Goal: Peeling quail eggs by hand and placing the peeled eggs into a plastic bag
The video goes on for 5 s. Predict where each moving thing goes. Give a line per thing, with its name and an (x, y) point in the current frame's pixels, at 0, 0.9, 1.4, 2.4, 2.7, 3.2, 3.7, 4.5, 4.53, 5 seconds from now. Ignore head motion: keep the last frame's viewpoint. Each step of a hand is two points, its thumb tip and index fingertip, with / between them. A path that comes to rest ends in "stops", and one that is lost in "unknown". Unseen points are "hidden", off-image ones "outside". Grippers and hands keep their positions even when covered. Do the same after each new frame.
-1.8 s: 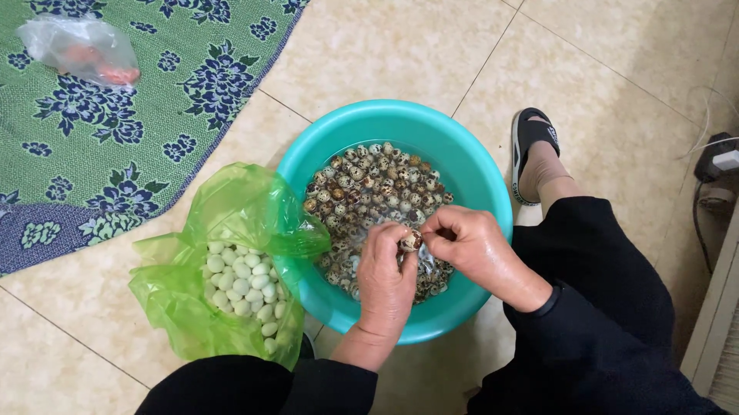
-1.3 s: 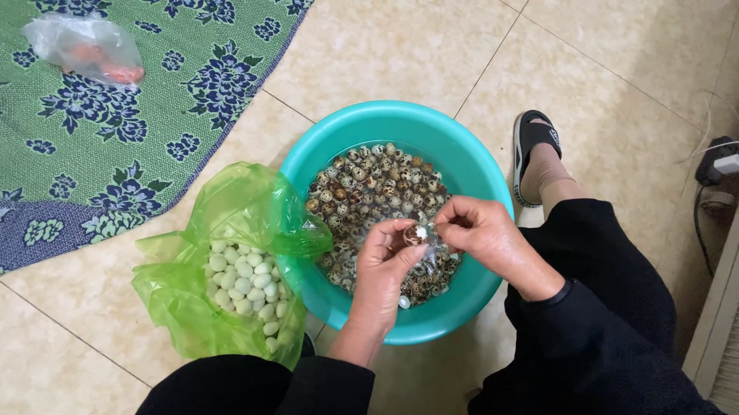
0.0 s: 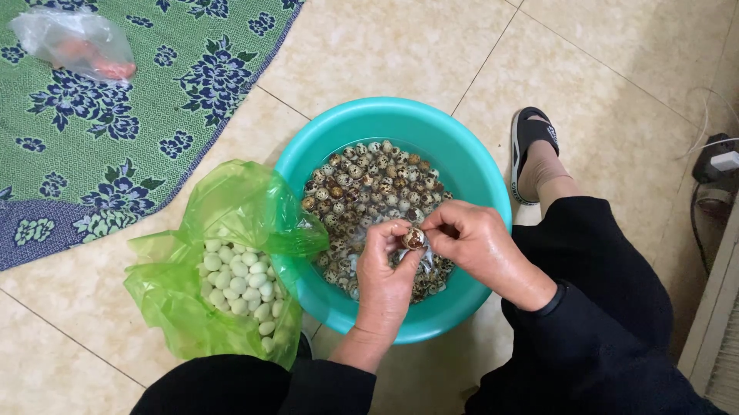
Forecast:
quail egg: (413, 237) (413, 235) (415, 235) (414, 236) (416, 239) (426, 238) (408, 228) (388, 220) (389, 220) (410, 232)
left hand: (420, 249)/(403, 233) (420, 251)/(404, 229) (418, 249)/(409, 227) (427, 251)/(409, 226) (430, 253)/(411, 230) (429, 252)/(425, 224) (410, 238)/(397, 196) (401, 231)/(382, 206) (403, 232)/(384, 207) (416, 247)/(401, 205)
right hand: (429, 238)/(428, 235) (430, 236)/(431, 236) (433, 235)/(433, 237) (434, 236)/(431, 235) (433, 236)/(432, 239) (444, 228)/(446, 231) (437, 212)/(433, 211) (428, 211)/(418, 212) (427, 211)/(418, 210) (422, 225)/(423, 228)

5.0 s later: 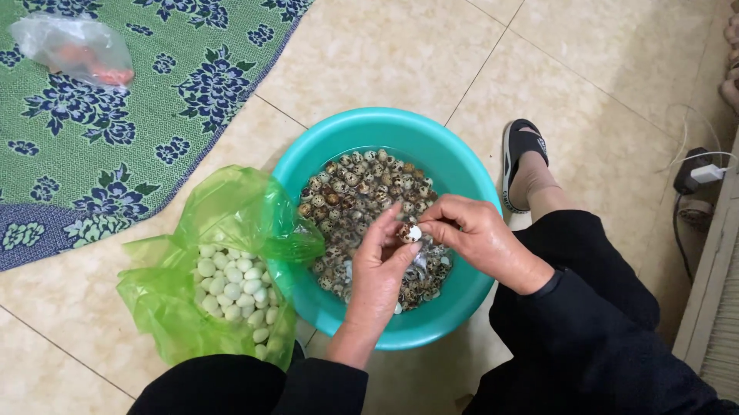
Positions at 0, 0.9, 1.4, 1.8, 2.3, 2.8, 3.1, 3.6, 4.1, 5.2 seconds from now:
quail egg: (410, 233) (418, 234) (429, 243) (411, 237) (410, 242) (413, 244) stops
left hand: (416, 247)/(401, 206) (423, 248)/(413, 209) (432, 257)/(410, 204) (428, 250)/(413, 226) (426, 251)/(400, 232) (432, 250)/(403, 233) (433, 248)/(413, 230) (423, 246)/(415, 216) (430, 250)/(410, 231) (433, 250)/(412, 231)
right hand: (421, 226)/(422, 228) (435, 224)/(435, 226) (445, 218)/(447, 219) (432, 244)/(434, 244) (426, 243)/(428, 247) (432, 246)/(430, 244) (441, 239)/(438, 236) (444, 233)/(447, 231) (434, 237)/(434, 238) (438, 235)/(436, 240)

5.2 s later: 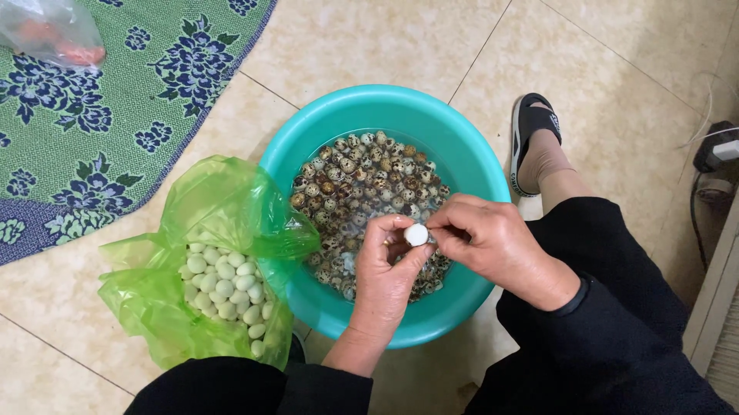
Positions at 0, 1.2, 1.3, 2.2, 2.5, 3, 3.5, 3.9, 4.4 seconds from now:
left hand: (433, 244)/(410, 224) (429, 243)/(427, 218) (430, 245)/(430, 217) (433, 246)/(420, 224) (437, 247)/(422, 227) (426, 239)/(414, 205) (424, 238)/(415, 213) (443, 249)/(422, 225) (447, 252)/(418, 229)
right hand: (438, 230)/(436, 236) (447, 220)/(453, 226) (447, 221)/(453, 225) (443, 231)/(443, 234) (443, 229)/(443, 236) (450, 227)/(451, 234) (458, 221)/(459, 225) (447, 233)/(448, 234) (445, 236)/(448, 242)

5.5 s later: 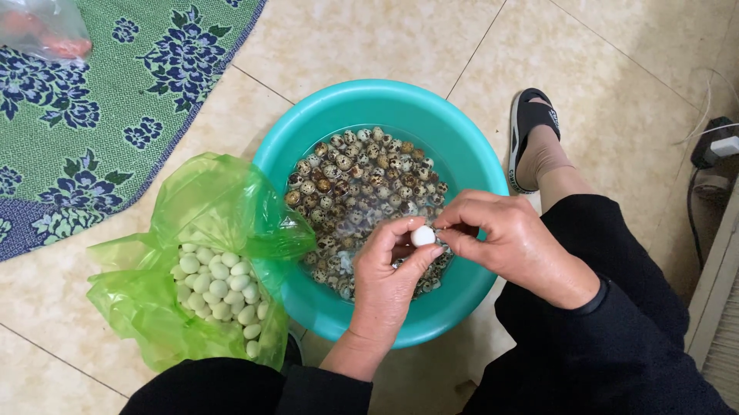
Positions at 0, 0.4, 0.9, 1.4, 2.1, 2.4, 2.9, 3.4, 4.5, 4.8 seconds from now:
left hand: (442, 249)/(422, 223) (441, 249)/(421, 223) (433, 243)/(424, 217) (430, 241)/(419, 214) (438, 244)/(422, 223) (431, 245)/(422, 219) stops
right hand: (445, 233)/(444, 235) (443, 233)/(443, 240) (454, 226)/(451, 233) (454, 227)/(456, 225) (443, 228)/(441, 233) (445, 229)/(447, 235) (458, 224)/(458, 221) (443, 231)/(441, 231) stops

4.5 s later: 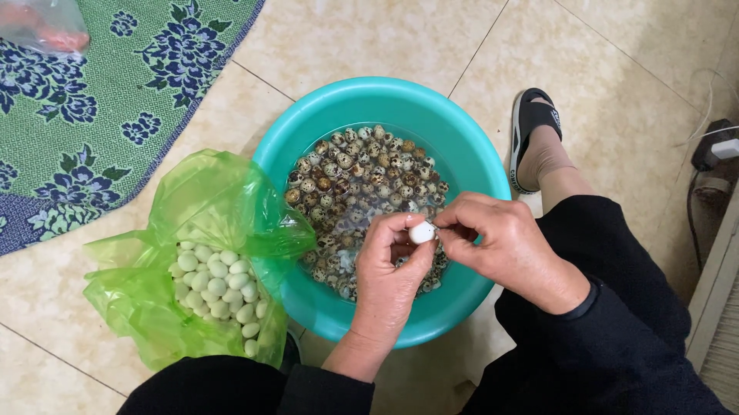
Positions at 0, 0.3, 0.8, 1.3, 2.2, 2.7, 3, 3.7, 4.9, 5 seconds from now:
quail egg: (421, 233) (421, 231) (423, 230) (416, 232) (397, 218) (407, 226) (417, 225) (423, 228) (425, 235) (424, 235)
left hand: (434, 241)/(421, 222) (435, 243)/(419, 223) (434, 245)/(421, 218) (425, 240)/(414, 219) (389, 220)/(388, 205) (407, 228)/(403, 214) (431, 238)/(417, 210) (431, 243)/(418, 217) (425, 249)/(416, 221) (425, 249)/(416, 222)
right hand: (445, 228)/(440, 233) (446, 230)/(441, 231) (451, 228)/(449, 234) (454, 229)/(449, 231) (482, 209)/(476, 202) (443, 223)/(443, 224) (443, 224)/(442, 223) (444, 218)/(441, 225) (453, 226)/(447, 222) (452, 226)/(446, 222)

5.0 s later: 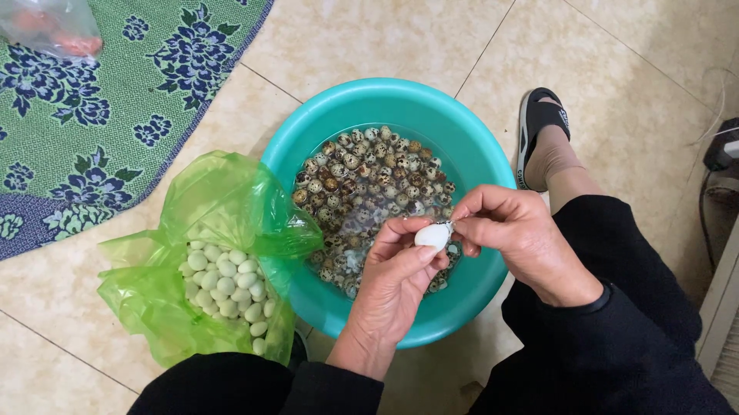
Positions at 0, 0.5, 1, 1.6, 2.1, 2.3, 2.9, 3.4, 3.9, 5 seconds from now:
quail egg: (433, 236) (431, 235) (431, 234) (440, 235) (435, 233) (429, 234) (398, 223) (409, 208) (418, 227) hidden
left hand: (433, 251)/(425, 223) (432, 250)/(424, 222) (440, 250)/(435, 216) (443, 253)/(438, 218) (430, 245)/(429, 212) (425, 240)/(424, 216) (378, 216)/(391, 209) (374, 222)/(384, 223) (375, 236)/(379, 238) (392, 235)/(397, 239)
right hand: (461, 228)/(455, 224) (459, 227)/(455, 224) (453, 229)/(453, 234) (464, 225)/(460, 225) (459, 223)/(455, 220) (453, 230)/(449, 228) (439, 234)/(429, 210) (405, 223)/(408, 184) (411, 237)/(410, 220) (432, 177)/(420, 174)

